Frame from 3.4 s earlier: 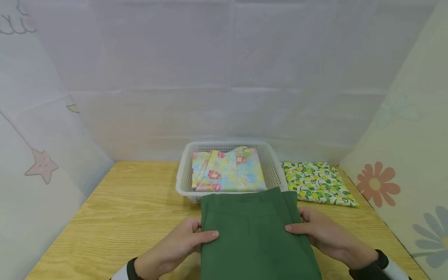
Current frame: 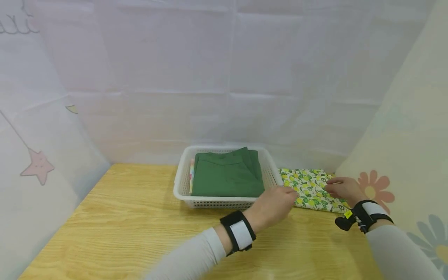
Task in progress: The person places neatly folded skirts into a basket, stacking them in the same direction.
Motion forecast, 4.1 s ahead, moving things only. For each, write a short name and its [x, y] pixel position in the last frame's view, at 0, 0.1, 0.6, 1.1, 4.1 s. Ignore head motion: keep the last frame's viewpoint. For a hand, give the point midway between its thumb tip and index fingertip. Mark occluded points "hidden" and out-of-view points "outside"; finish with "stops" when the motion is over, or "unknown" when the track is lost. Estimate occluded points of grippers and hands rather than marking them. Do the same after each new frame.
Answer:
folded lemon-print skirt: [312, 189] [312, 189] [312, 189] [311, 190] [234, 254]
left hand: [301, 202] [306, 208] [304, 213] [300, 215] outside
right hand: [333, 185] [335, 189] [346, 201] [345, 204] [278, 279]

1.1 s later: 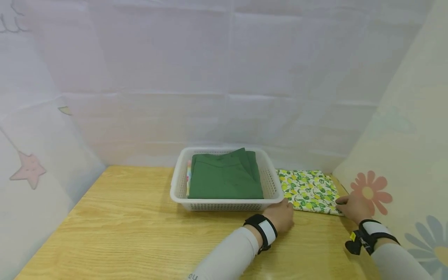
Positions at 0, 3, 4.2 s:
folded lemon-print skirt: [309, 191] [232, 258] [233, 258]
left hand: [299, 217] outside [171, 262]
right hand: [343, 206] outside [313, 257]

